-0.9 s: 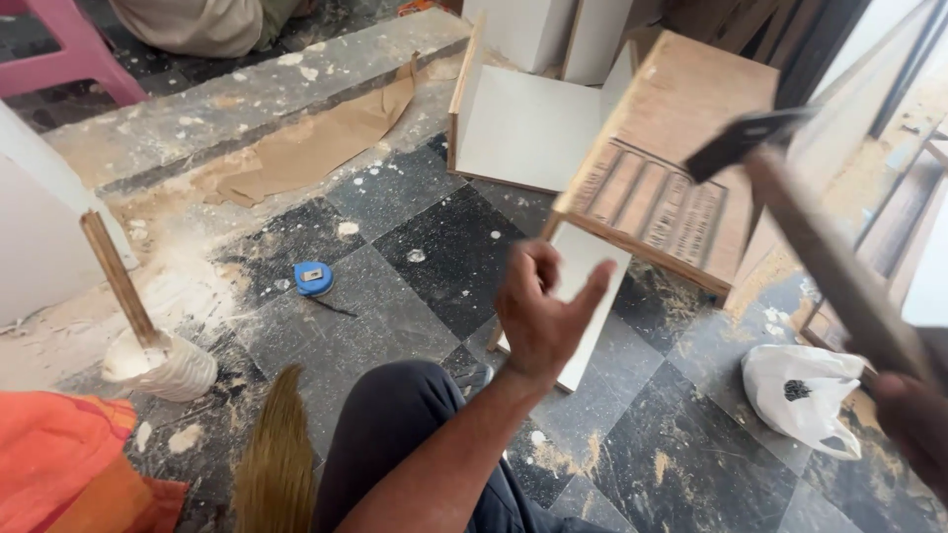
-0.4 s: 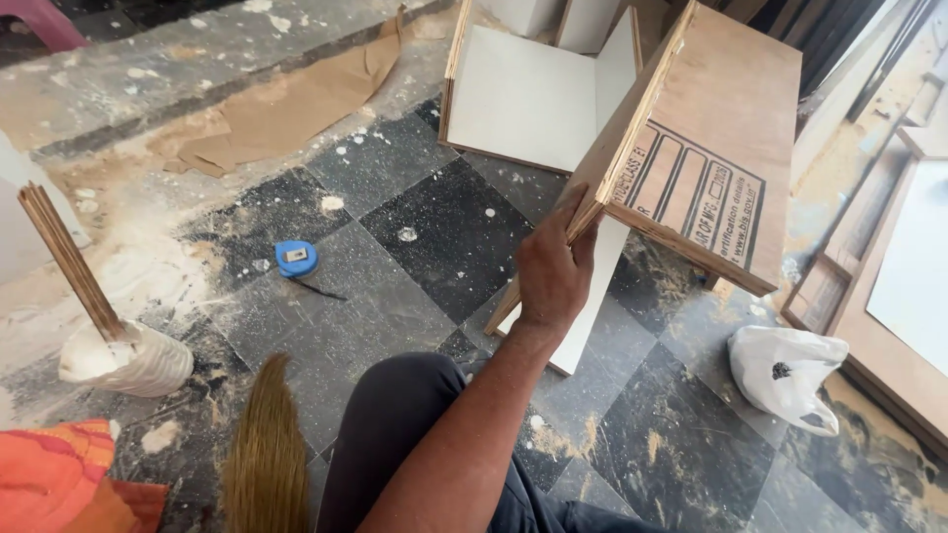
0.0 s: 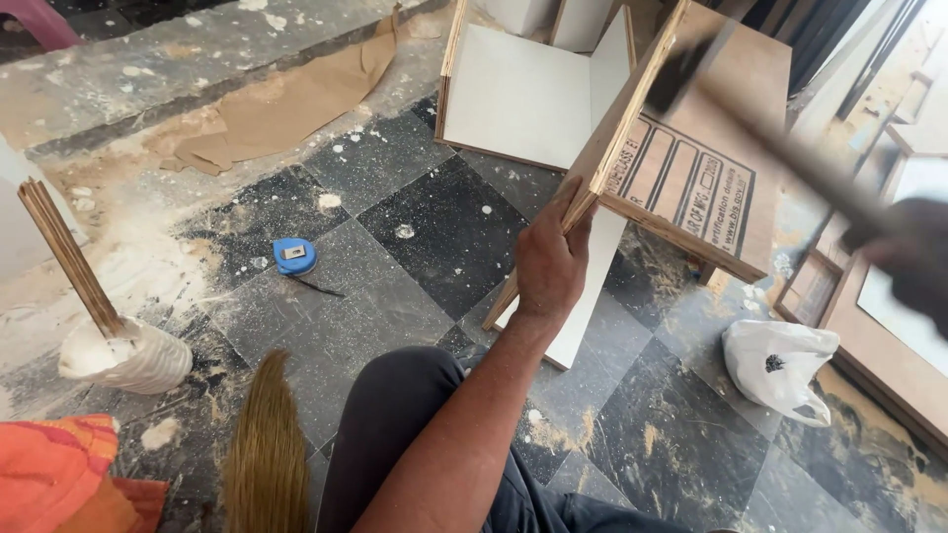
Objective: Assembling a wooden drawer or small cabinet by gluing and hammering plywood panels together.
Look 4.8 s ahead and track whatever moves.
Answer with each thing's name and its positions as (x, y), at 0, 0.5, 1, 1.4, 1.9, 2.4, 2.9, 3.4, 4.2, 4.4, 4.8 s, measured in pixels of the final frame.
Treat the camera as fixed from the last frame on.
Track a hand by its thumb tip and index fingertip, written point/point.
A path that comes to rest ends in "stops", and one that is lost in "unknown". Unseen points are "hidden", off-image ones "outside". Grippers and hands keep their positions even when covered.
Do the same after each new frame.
wooden-handled hammer: (778, 145) (767, 171) (748, 177) (896, 294) (784, 354) outside outside (826, 3) (686, 339) (646, 312) (684, 306)
U-shaped plywood drawer assembly with white lining: (644, 181) (646, 184) (646, 186) (686, 195) (724, 204) (697, 202) (687, 186) (686, 194) (725, 197) stops
left hand: (592, 208)/(575, 183) (590, 210)/(575, 186) (593, 208)/(577, 181) (623, 237)/(616, 163) (626, 211)/(640, 145) (626, 201)/(645, 147) (625, 211)/(635, 152) (619, 203)/(637, 155) (644, 205)/(644, 148) (641, 206)/(642, 143) (620, 190)/(642, 146)
right hand: (785, 323)/(807, 324) (809, 280)/(829, 292) (807, 245)/(838, 262) (878, 365)/(844, 373) (777, 405)/(756, 414) (933, 271)/(924, 295) (818, 43)/(825, 67) (851, 111)/(845, 129) (675, 354)/(660, 364) (662, 249)/(640, 241) (704, 193)/(671, 185)

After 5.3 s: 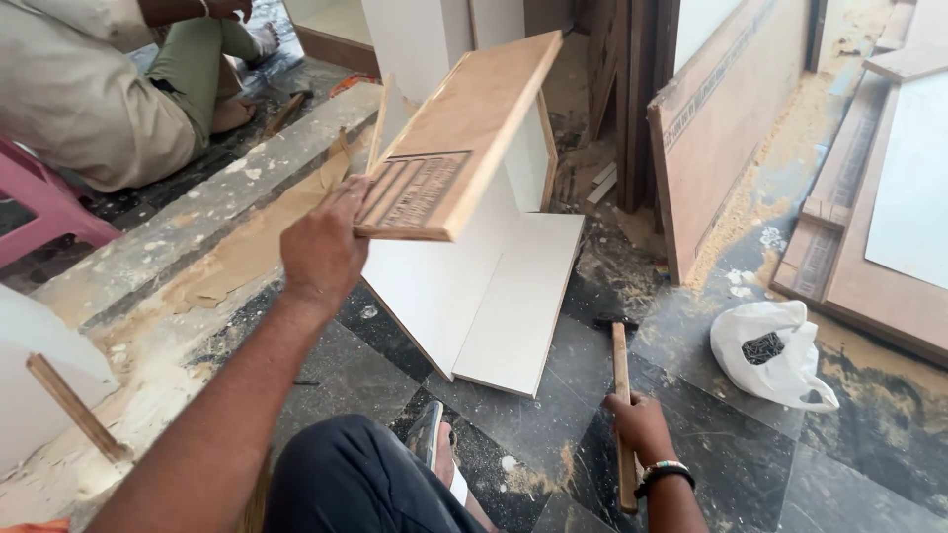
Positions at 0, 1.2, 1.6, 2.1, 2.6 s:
wooden-handled hammer: (622, 397) (629, 435) stops
U-shaped plywood drawer assembly with white lining: (459, 244) (452, 299) (460, 320) (441, 314) (454, 325)
left hand: (365, 212)/(359, 178) (355, 350)/(333, 360) (354, 382)/(340, 400) (338, 274)/(337, 298) (352, 296)/(337, 303)
right hand: (607, 400)/(611, 405) (599, 372)/(613, 377) (585, 385)/(608, 400) (537, 278)/(566, 285) (563, 298)/(581, 298)

